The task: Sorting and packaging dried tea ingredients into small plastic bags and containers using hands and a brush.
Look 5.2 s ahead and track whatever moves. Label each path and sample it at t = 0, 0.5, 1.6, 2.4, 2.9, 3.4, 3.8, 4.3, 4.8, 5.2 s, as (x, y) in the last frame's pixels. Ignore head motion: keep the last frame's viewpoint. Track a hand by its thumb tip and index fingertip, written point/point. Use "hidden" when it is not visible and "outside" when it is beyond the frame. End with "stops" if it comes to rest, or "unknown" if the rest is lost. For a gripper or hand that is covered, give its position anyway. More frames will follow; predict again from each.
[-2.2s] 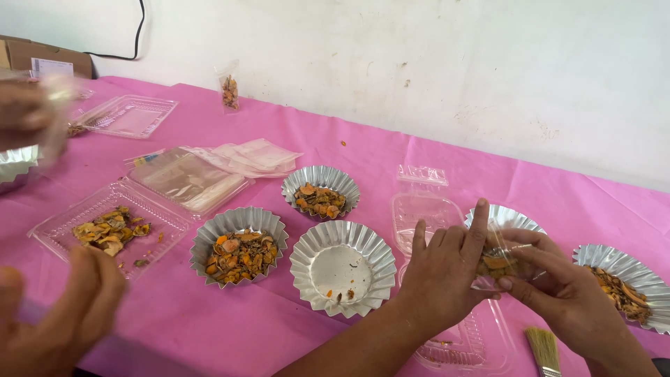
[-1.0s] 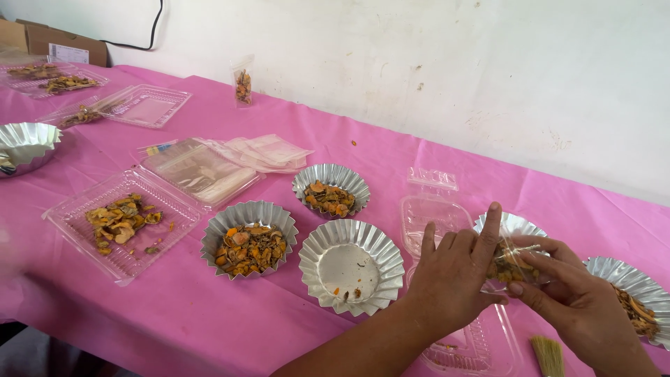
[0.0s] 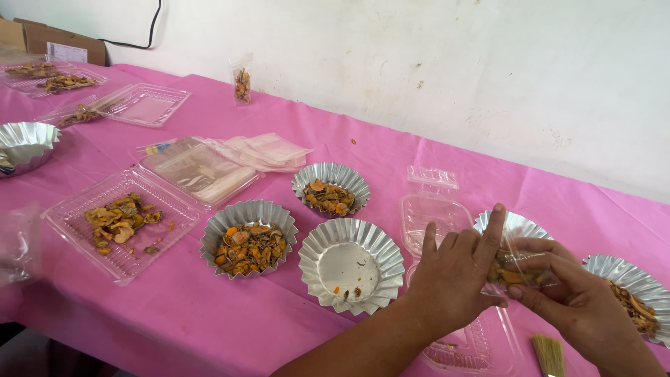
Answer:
small clear zip bag of dried tea slices: (515, 270) (511, 267) (503, 266) (502, 267) (509, 269) (501, 268) (504, 271) (508, 268) (505, 270) (494, 269)
left hand: (509, 305)/(500, 211) (512, 302)/(498, 207) (509, 297)/(491, 203) (509, 298)/(495, 206) (512, 298)/(496, 208) (513, 303)/(493, 207) (508, 308)/(499, 211) (512, 309)/(504, 210) (509, 266)/(503, 219) (498, 250)/(502, 238)
right hand: (514, 293)/(504, 276) (513, 291)/(516, 269) (518, 289)/(506, 273) (514, 291)/(498, 277) (508, 289)/(503, 246) (515, 290)/(504, 261) (514, 292)/(501, 276) (524, 289)/(510, 265) (539, 282)/(532, 262) (527, 279)/(513, 246)

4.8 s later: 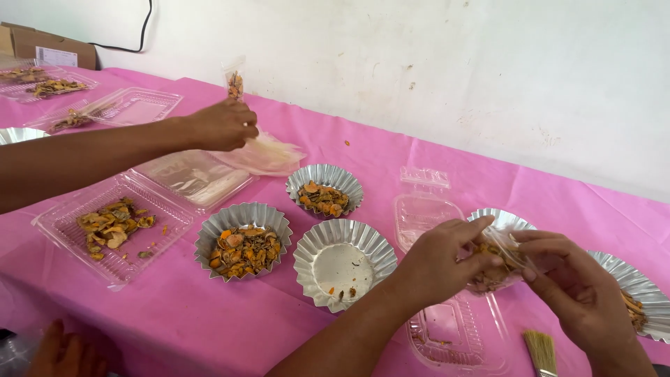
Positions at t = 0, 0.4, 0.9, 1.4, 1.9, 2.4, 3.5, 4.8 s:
small clear zip bag of dried tea slices: (494, 263) (483, 262) (480, 262) (472, 272) (476, 264) (485, 265) (489, 277) (491, 279)
left hand: (497, 259)/(492, 213) (487, 243)/(491, 232) (483, 243)/(478, 239) (480, 257)/(479, 255) (476, 244)/(478, 239) (476, 241)/(473, 246) (487, 262)/(487, 260) (494, 264)/(493, 262)
right hand: (527, 274)/(519, 255) (516, 271)/(502, 239) (507, 274)/(497, 252) (497, 280)/(475, 268) (505, 273)/(492, 248) (512, 267)/(513, 269) (503, 278)/(498, 266) (506, 275)/(497, 267)

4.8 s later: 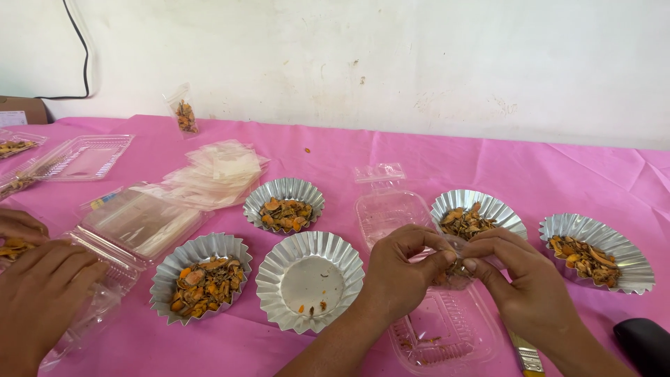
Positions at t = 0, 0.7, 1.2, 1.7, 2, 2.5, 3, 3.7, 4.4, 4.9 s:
left hand: (453, 254)/(451, 252) (453, 252)/(452, 248) (453, 251)/(450, 251) (459, 257)/(464, 256) (448, 245)/(452, 246) (448, 245)/(452, 245) (451, 248)/(457, 244) (444, 241)/(448, 241) (442, 246)/(448, 251) (449, 261)/(452, 260)
right hand: (469, 262)/(459, 255) (475, 257)/(468, 250) (469, 262)/(462, 258) (467, 262)/(459, 260) (473, 257)/(463, 250) (466, 255)/(460, 249) (469, 256)/(465, 258) (472, 258)/(469, 258) (462, 262)/(468, 273) (465, 269)/(463, 274)

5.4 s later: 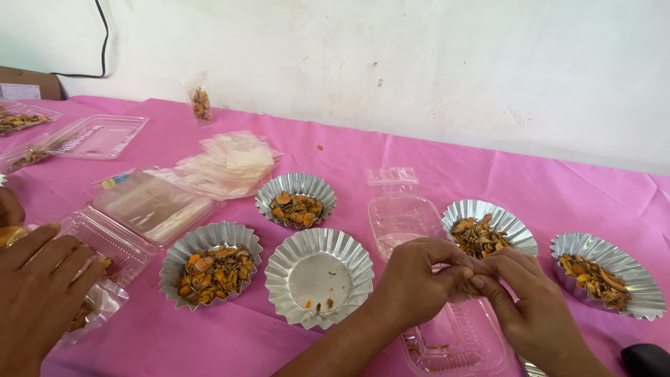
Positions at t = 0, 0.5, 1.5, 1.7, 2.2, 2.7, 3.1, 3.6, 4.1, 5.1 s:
small clear zip bag of dried tea slices: (467, 282) (463, 270) (464, 275) (464, 264) (465, 266) (466, 266) (467, 271) (466, 275) (471, 270) (483, 269)
left hand: (465, 271)/(475, 268) (459, 256)/(460, 251) (462, 262)/(464, 265) (456, 250)/(460, 251) (460, 251)/(460, 251) (455, 246)/(454, 248) (458, 249)/(458, 247) (464, 255)/(462, 256) (469, 257)/(464, 257) (465, 252)/(461, 247)
right hand: (476, 279)/(475, 280) (486, 272)/(481, 269) (476, 276)/(470, 265) (490, 272)/(484, 262) (493, 270)/(488, 250) (507, 270)/(517, 243) (493, 268)/(487, 231) (482, 269)/(485, 270) (489, 273)/(486, 255) (508, 262)/(497, 256)

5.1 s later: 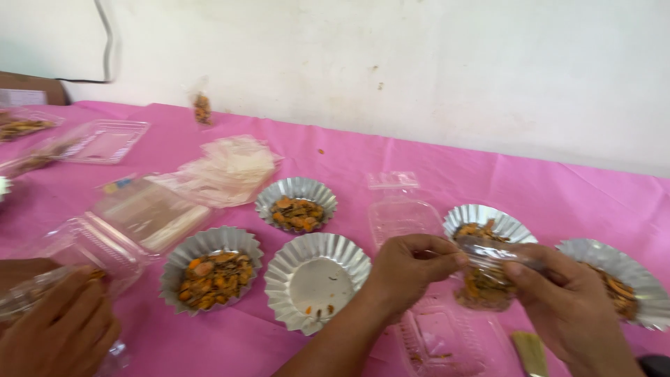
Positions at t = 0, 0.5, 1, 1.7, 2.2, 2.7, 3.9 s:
small clear zip bag of dried tea slices: (486, 278) (468, 256) (451, 236) (510, 240) (493, 234) (467, 239) (490, 254)
left hand: (468, 261)/(464, 255) (76, 284)/(126, 255) (49, 315)/(78, 285) (484, 273)/(479, 256) (467, 263)/(463, 265) (481, 273)/(479, 271) (483, 275)/(478, 287)

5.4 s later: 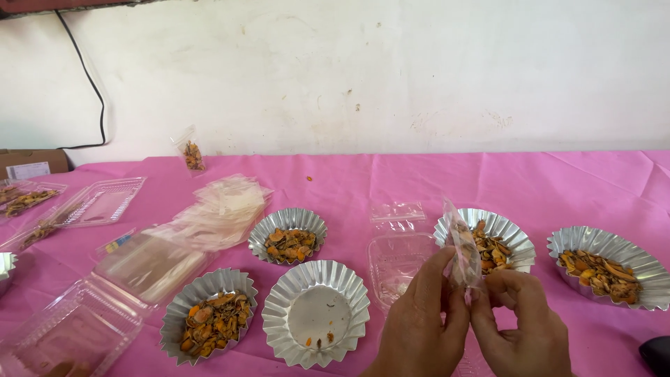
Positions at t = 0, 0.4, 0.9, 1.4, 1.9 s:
small clear zip bag of dried tea slices: (464, 252) (494, 259) (484, 247) (486, 249) (500, 147)
left hand: (462, 292)/(453, 252) (460, 293)/(454, 246) (436, 266)/(435, 244) (430, 265)/(437, 263) (427, 273)/(436, 267)
right hand: (475, 297)/(490, 284) (530, 262)/(530, 231) (544, 243)/(533, 230) (553, 240)/(548, 235) (539, 142)/(546, 141)

